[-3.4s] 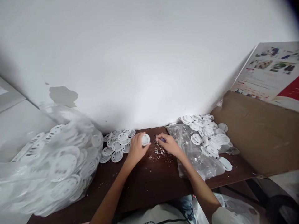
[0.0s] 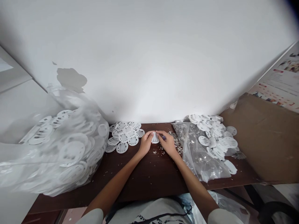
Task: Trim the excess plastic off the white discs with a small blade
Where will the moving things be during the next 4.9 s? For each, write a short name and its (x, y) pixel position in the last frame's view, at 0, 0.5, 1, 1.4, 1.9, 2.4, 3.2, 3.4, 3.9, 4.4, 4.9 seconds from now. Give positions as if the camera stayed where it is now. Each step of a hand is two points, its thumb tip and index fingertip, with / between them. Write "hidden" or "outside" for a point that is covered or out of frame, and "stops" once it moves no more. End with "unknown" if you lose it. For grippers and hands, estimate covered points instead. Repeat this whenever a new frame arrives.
small purple-handled blade: (164, 138) (163, 137) (164, 136) (164, 136) (164, 137) (165, 136) (163, 147) (163, 147) (162, 149) stops
left hand: (154, 133)/(156, 132) (155, 134)/(157, 132) (155, 134)/(158, 133) (155, 135)/(158, 134) (155, 134)/(158, 134) (155, 135)/(158, 136) (156, 136)/(156, 137) (156, 137)/(156, 137) (156, 137)/(155, 137) stops
right hand: (159, 135)/(156, 132) (159, 135)/(156, 134) (159, 135)/(158, 136) (159, 135)/(159, 136) (160, 136)/(159, 137) (159, 136)/(159, 137) (158, 138)/(160, 136) (158, 138)/(159, 136) (157, 138)/(158, 136) stops

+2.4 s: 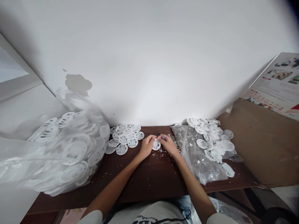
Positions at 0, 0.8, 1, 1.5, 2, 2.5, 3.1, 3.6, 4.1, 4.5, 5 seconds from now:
white slotted plastic disc: (156, 144) (155, 138) (155, 138) (154, 137) (153, 136) (152, 136) (155, 133) (150, 134) (151, 135) (152, 136) (149, 134)
small purple-handled blade: (164, 139) (162, 149) (162, 149) (161, 151) (159, 151) (160, 151) (162, 144) (159, 141) (157, 141) (156, 140) (161, 136)
left hand: (155, 137)/(157, 138) (155, 138)/(155, 139) (156, 139)/(155, 139) (155, 139)/(154, 140) (154, 138)/(153, 139) (154, 139)/(152, 140) (149, 133)/(155, 138) (152, 136)/(151, 134) (153, 138)/(152, 134) (154, 139)/(153, 135) (151, 135)/(150, 133)

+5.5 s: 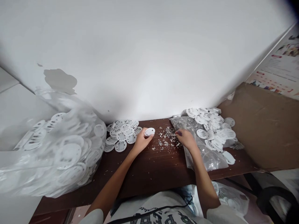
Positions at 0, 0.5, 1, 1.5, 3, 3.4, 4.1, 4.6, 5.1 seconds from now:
white slotted plastic disc: (149, 132) (154, 136) (153, 138) (155, 138) (155, 136) (155, 136) (156, 137) (155, 137) (157, 139)
small purple-handled blade: (179, 133) (176, 136) (178, 135) (170, 131) (178, 148) (181, 141) (174, 139) (177, 138) (174, 143)
left hand: (153, 135)/(151, 132) (151, 139)/(155, 138) (155, 143)/(155, 138) (159, 144)/(154, 132) (158, 141)/(155, 129) (158, 140)/(155, 131) (158, 141)/(158, 133) (158, 141)/(158, 133) (159, 144)/(157, 132)
right hand: (178, 135)/(175, 136) (174, 136)/(174, 137) (174, 136)/(174, 136) (163, 131)/(162, 129) (175, 148)/(173, 148) (179, 140)/(177, 139) (172, 139)/(170, 139) (175, 138)/(173, 138) (170, 142)/(168, 142)

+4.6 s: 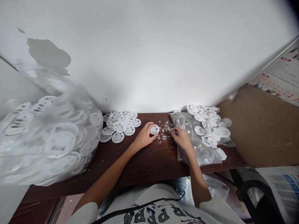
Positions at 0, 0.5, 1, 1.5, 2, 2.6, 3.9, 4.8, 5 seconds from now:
small purple-handled blade: (176, 133) (172, 136) (172, 133) (174, 129) (173, 128) (175, 128) (167, 129) (169, 130) (170, 128)
left hand: (156, 134)/(157, 126) (158, 137)/(157, 125) (158, 138)/(157, 126) (158, 136)/(154, 125) (158, 137)/(156, 126) (158, 137)/(157, 127) (155, 131)/(151, 124) (155, 132)/(152, 125) (156, 134)/(154, 125)
right hand: (173, 132)/(171, 132) (168, 135)/(165, 135) (168, 133)/(167, 133) (172, 129)/(168, 129) (170, 130)/(169, 129) (170, 128)/(170, 129) (165, 130)/(162, 128) (167, 132)/(165, 132) (167, 127)/(165, 127)

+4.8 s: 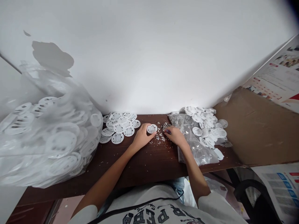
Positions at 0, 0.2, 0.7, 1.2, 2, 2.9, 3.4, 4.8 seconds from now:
white slotted plastic disc: (152, 129) (154, 130) (153, 133) (153, 133) (155, 134) (156, 134) (156, 134) (147, 124)
small purple-handled blade: (168, 131) (170, 129) (160, 128) (161, 128) (161, 127) (159, 126) (160, 126) (156, 130)
left hand: (155, 133)/(152, 126) (156, 134)/(153, 126) (157, 138)/(148, 120) (156, 137)/(148, 120) (157, 139)/(150, 122) (158, 141)/(153, 123) (154, 134)/(156, 131) (151, 128)/(150, 126)
right hand: (166, 133)/(165, 133) (166, 128)/(165, 128) (154, 130)/(153, 129) (153, 130)/(152, 130) (155, 128)/(155, 129) (155, 129)/(155, 128) (156, 128)/(156, 128) (155, 130)/(152, 127)

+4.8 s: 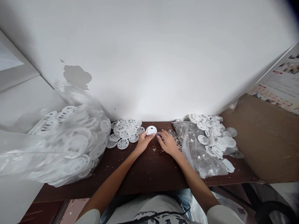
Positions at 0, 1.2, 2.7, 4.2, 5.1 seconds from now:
left hand: (155, 134)/(154, 133) (155, 135)/(155, 132) (150, 130)/(147, 129) (154, 133)/(151, 129) (154, 135)/(152, 130)
right hand: (159, 137)/(156, 134) (158, 137)/(157, 135) (158, 135)/(157, 139) (157, 138)/(161, 140) (156, 140)/(159, 141)

